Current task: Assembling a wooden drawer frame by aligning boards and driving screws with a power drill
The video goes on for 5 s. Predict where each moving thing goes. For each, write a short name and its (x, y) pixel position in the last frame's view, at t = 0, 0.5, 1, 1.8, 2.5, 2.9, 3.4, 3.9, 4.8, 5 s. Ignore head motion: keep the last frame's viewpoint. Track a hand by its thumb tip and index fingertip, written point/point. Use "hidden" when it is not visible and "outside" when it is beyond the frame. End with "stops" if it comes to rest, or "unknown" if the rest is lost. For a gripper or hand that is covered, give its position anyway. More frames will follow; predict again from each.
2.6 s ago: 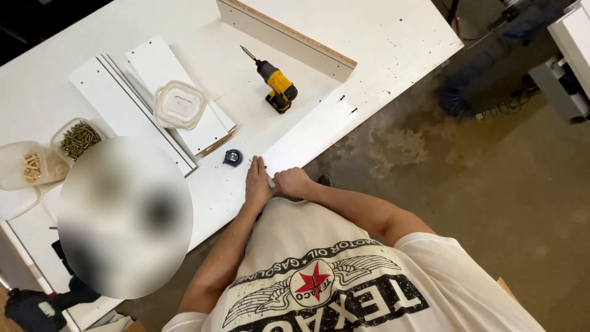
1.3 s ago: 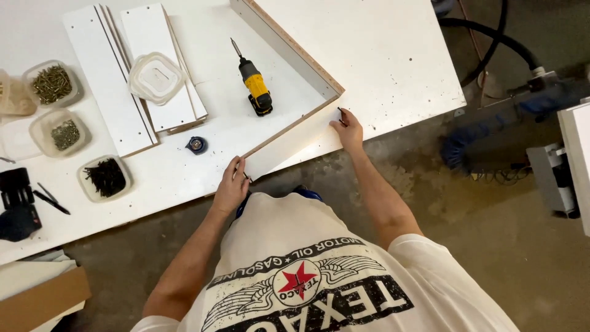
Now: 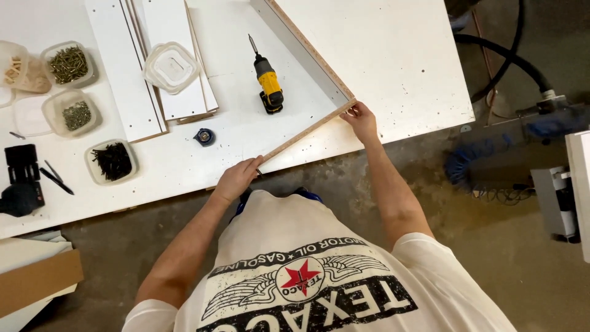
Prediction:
short white board with black screws: (302, 138) (289, 136) (284, 136) (265, 146) (309, 127) (309, 127) (309, 127) (309, 129) (301, 126) (301, 125)
long white grooved board: (304, 51) (304, 51) (304, 51) (304, 51) (304, 51) (304, 51) (286, 43) (284, 41) stops
yellow and black power drill: (268, 84) (268, 84) (268, 84) (265, 80) (319, 166) (353, 189) (373, 128) (370, 126) stops
left hand: (257, 172)/(261, 156) (236, 170)/(241, 155) (232, 172)/(237, 157) (214, 164)/(208, 151) (295, 171)/(299, 140) (321, 141)/(328, 142) (322, 107)/(326, 102) (331, 110)/(330, 106) (322, 116)/(326, 108) (320, 117)/(325, 108)
right hand: (338, 117)/(350, 100) (325, 120)/(334, 105) (321, 118)/(331, 105) (256, 90)/(270, 83) (282, 179)/(291, 163) (331, 189)/(334, 188) (366, 128)/(372, 126) (361, 128)/(381, 123) (305, 116)/(324, 115) (305, 116)/(325, 114)

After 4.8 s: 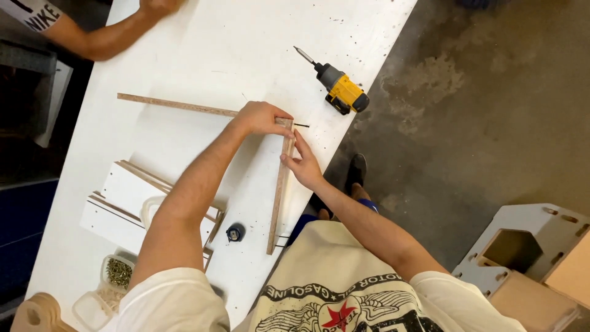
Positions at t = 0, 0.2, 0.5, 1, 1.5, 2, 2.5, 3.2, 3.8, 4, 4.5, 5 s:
short white board with black screws: (281, 188) (280, 187) (282, 184) (287, 178) (292, 177) (294, 179) (295, 179) (295, 177) (290, 174) (293, 173) stops
yellow and black power drill: (342, 89) (342, 89) (342, 89) (344, 89) (373, 134) (370, 136) (369, 136) (364, 135) (362, 132) (363, 132) (360, 132) (357, 133)
right hand: (280, 155)/(296, 130) (280, 155)/(296, 129) (281, 156)/(297, 129) (332, 104)/(354, 85) (353, 144)/(365, 160) (349, 144)/(360, 160) (348, 144)/(359, 156) (345, 146)/(354, 152) (343, 141)/(354, 151) (342, 140)/(354, 150) (341, 140)/(353, 153) (338, 142)/(350, 152)

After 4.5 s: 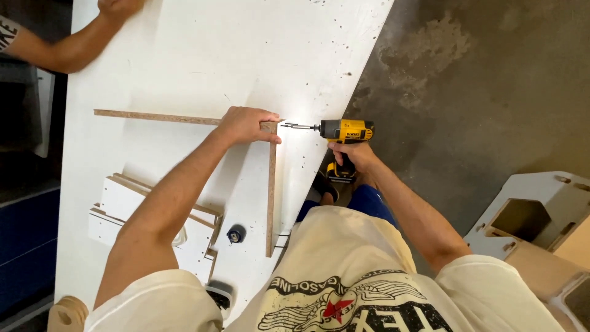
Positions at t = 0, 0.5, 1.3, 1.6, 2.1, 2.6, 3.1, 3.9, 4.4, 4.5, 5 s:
long white grooved board: (183, 119) (184, 118) (182, 118) (183, 117) (183, 118) (184, 121) (185, 118) (197, 121) stops
yellow and black power drill: (347, 133) (343, 133) (338, 133) (337, 132) (336, 135) (345, 154) (341, 100) (328, 84) stops
left hand: (281, 141)/(278, 122) (281, 140)/(277, 121) (281, 141)/(277, 124) (278, 142)/(275, 123) (278, 141)/(273, 123) (278, 143)/(274, 125) (265, 131)/(275, 118) (274, 135)/(282, 127) (276, 132)/(281, 129) stops
right hand: (328, 142)/(341, 156) (324, 144)/(337, 155) (321, 146)/(328, 151) (318, 143)/(329, 153) (318, 144)/(329, 156) (325, 157)/(333, 176) (330, 109)/(333, 98) (294, 150)/(286, 123) stops

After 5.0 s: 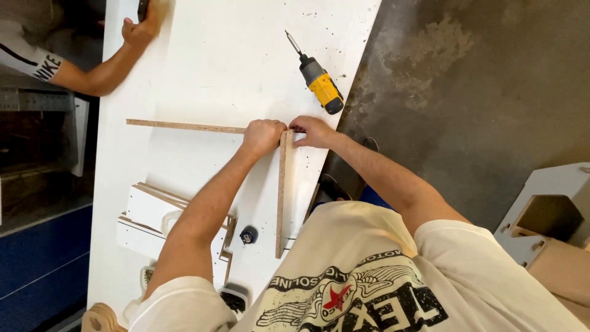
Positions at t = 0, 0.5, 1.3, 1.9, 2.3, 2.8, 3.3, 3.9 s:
long white grooved board: (206, 127) (202, 129) (205, 129) (224, 119) stops
yellow and black power drill: (322, 87) (322, 87) (363, 123) (377, 165) (377, 161) (375, 163) (373, 158) (370, 159)
left hand: (278, 133)/(281, 132) (277, 142)/(288, 130) (277, 137)/(285, 133) (292, 142)/(302, 137) (295, 140)/(303, 136) (295, 139)/(302, 137) stops
right hand: (293, 149)/(288, 127) (301, 143)/(302, 130) (341, 132)/(347, 144) (360, 170)/(367, 179) (359, 166)/(365, 175) (355, 168)/(361, 178) stops

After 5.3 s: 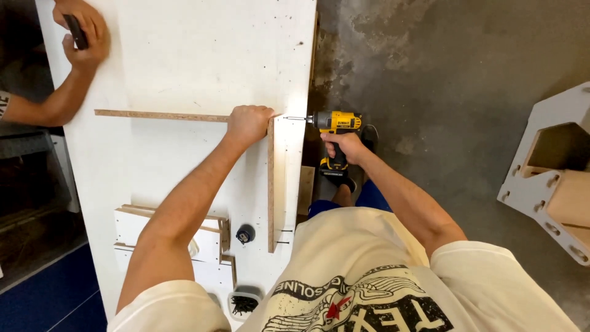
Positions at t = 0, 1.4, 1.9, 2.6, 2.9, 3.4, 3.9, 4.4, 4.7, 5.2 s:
short white board with black screws: (274, 184) (274, 183) (275, 183) (278, 181) (279, 178) (275, 149) (269, 148) (255, 154) stops
long white grooved board: (183, 117) (186, 108) (191, 110) (187, 105) (185, 103) (181, 93) (172, 104) (162, 116) stops
yellow and black power drill: (338, 124) (270, 59) (274, 69) stops
stack of short white boards with plastic lids: (140, 227) (140, 227) (140, 227) (140, 227) (140, 227) (140, 227) (140, 227) (140, 227) (140, 227) (172, 241)
left hand: (267, 116)/(265, 121) (263, 118)/(268, 105) (276, 178)/(269, 171) (273, 180)/(265, 175) (273, 176)/(266, 171) (269, 145)/(265, 145) (266, 208)/(258, 201) (269, 285)/(268, 281) (228, 285)/(229, 278) (202, 269)/(207, 260)
right hand: (321, 136)/(324, 140) (270, 71)/(271, 47) (291, 121)/(291, 115) (273, 115)/(274, 111) (272, 120)/(266, 112) (246, 146)/(263, 127) (242, 135)/(254, 116) (264, 216)/(262, 210) (226, 269)/(227, 248) (200, 272)/(204, 240)

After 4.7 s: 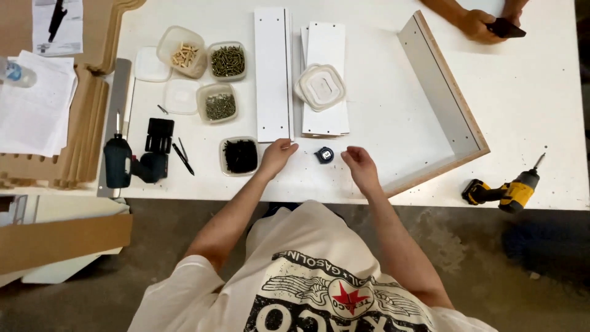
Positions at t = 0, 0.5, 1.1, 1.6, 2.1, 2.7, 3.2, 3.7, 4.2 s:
stack of short white boards with plastic lids: (324, 79) (321, 81) (373, 92) (379, 93) stops
small dark blue tape measure: (324, 155) (324, 155) (324, 155) (324, 155) (307, 127) (284, 122) (263, 123) stops
left hand: (297, 145)/(288, 141) (316, 119)/(305, 117) (385, 135)/(375, 126) (280, 121)/(264, 108) (275, 131)/(252, 111) (263, 119)/(253, 119) (259, 116)/(252, 117) (256, 117)/(251, 117) (381, 204)/(380, 206)
right hand: (342, 151)/(350, 148) (321, 119)/(339, 119) (404, 128)/(411, 122) (330, 138)/(330, 133) (295, 129)/(304, 124) (274, 126)/(283, 114) (328, 115)/(332, 109) (328, 111)/(351, 109) (409, 227)/(382, 215)

